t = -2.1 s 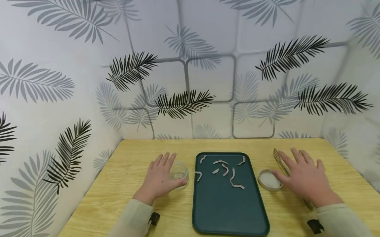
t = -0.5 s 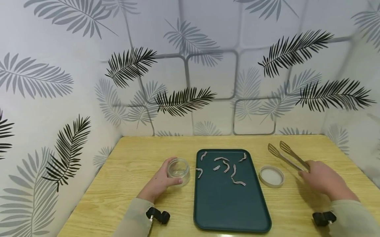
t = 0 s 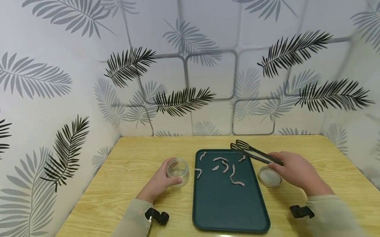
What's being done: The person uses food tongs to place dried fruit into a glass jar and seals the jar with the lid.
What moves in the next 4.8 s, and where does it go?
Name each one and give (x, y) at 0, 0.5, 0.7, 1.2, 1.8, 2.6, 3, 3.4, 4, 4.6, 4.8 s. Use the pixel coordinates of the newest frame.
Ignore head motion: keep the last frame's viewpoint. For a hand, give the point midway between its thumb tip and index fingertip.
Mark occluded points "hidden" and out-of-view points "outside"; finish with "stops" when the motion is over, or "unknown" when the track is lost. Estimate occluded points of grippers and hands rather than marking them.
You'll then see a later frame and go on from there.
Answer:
metal food tongs: (256, 154) (238, 163) (237, 166) (236, 169) (236, 169) (229, 163) (214, 158) (206, 161) (206, 161) (218, 161) (220, 162)
short dried fruit strip: (216, 168) (216, 168) (216, 168) (216, 168) (215, 168) (207, 161) (191, 158) (183, 161) hidden hidden hidden
right hand: (262, 157) (248, 164) (245, 166) (245, 168) (245, 168) (239, 163) (225, 160) (217, 161) (217, 162) (227, 162) (229, 163)

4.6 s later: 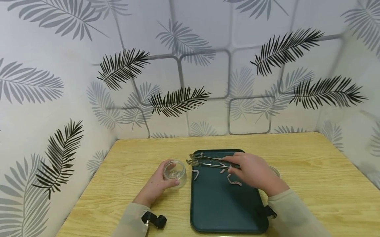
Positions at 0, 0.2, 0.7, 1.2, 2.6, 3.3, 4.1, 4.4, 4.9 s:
metal food tongs: (213, 162) (214, 163) (215, 169) (216, 169) (209, 156) (197, 158) (208, 157) (215, 155) (216, 155)
hooked dried fruit strip: (197, 173) (197, 173) (197, 173) (198, 174) (187, 158) (177, 167) hidden hidden hidden
right hand: (223, 162) (225, 163) (226, 167) (227, 168) (220, 157) (209, 158) (218, 157) (223, 156) (224, 155)

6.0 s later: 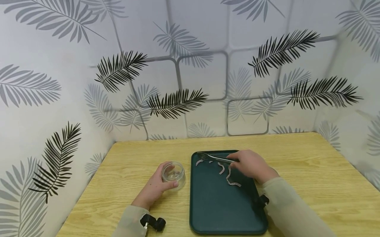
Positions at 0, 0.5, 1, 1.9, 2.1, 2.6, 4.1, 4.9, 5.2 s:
metal food tongs: (218, 158) (221, 158) (224, 162) (214, 157) (208, 157) (200, 163) (236, 158) (233, 160) (234, 161)
slightly bent dried fruit strip: (200, 161) (201, 162) (200, 163) (187, 158) (180, 158) (174, 168) hidden hidden hidden
right hand: (226, 158) (229, 158) (231, 161) (224, 157) (220, 157) (214, 162) (243, 157) (241, 161) (240, 161)

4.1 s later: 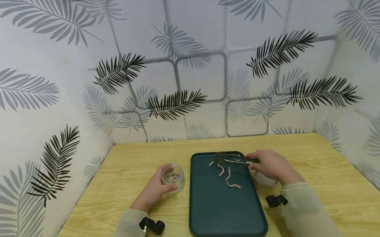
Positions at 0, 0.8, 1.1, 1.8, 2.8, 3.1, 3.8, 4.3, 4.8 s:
metal food tongs: (235, 159) (233, 161) (233, 162) (228, 158) (199, 165) (196, 168) (214, 162) (230, 161) (235, 164)
long arched dried fruit strip: (213, 163) (213, 163) (212, 160) (209, 158) (174, 161) (173, 169) hidden hidden hidden
right hand: (243, 158) (240, 162) (239, 162) (236, 159) (212, 165) (209, 167) (222, 162) (237, 160) (241, 163)

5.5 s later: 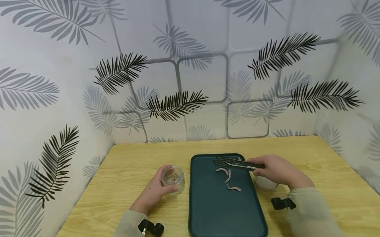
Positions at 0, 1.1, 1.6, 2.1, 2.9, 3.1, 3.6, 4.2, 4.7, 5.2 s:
metal food tongs: (237, 163) (236, 164) (234, 164) (223, 160) (200, 170) (201, 171) (204, 169) (226, 162) (254, 164) (256, 164)
curved dried fruit strip: (223, 169) (212, 167) (209, 166) (195, 159) (172, 172) (172, 172) (173, 177) hidden hidden hidden
right hand: (245, 163) (243, 164) (240, 163) (232, 161) (212, 170) (213, 170) (215, 168) (234, 162) (259, 164) (260, 165)

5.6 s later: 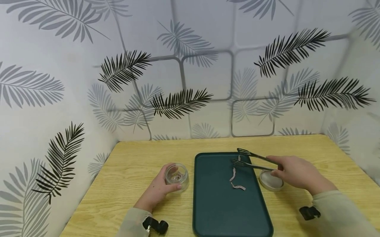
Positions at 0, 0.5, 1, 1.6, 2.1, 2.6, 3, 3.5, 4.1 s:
metal food tongs: (258, 161) (256, 162) (256, 163) (257, 161) (258, 163) (248, 160) (238, 160) (218, 159) (200, 164)
small bent dried fruit strip: (239, 158) (239, 158) (238, 158) (239, 158) (238, 159) (228, 157) (216, 158) (194, 157) (177, 166)
right hand: (262, 163) (261, 164) (261, 165) (261, 164) (262, 164) (255, 163) (245, 162) (227, 160) (212, 164)

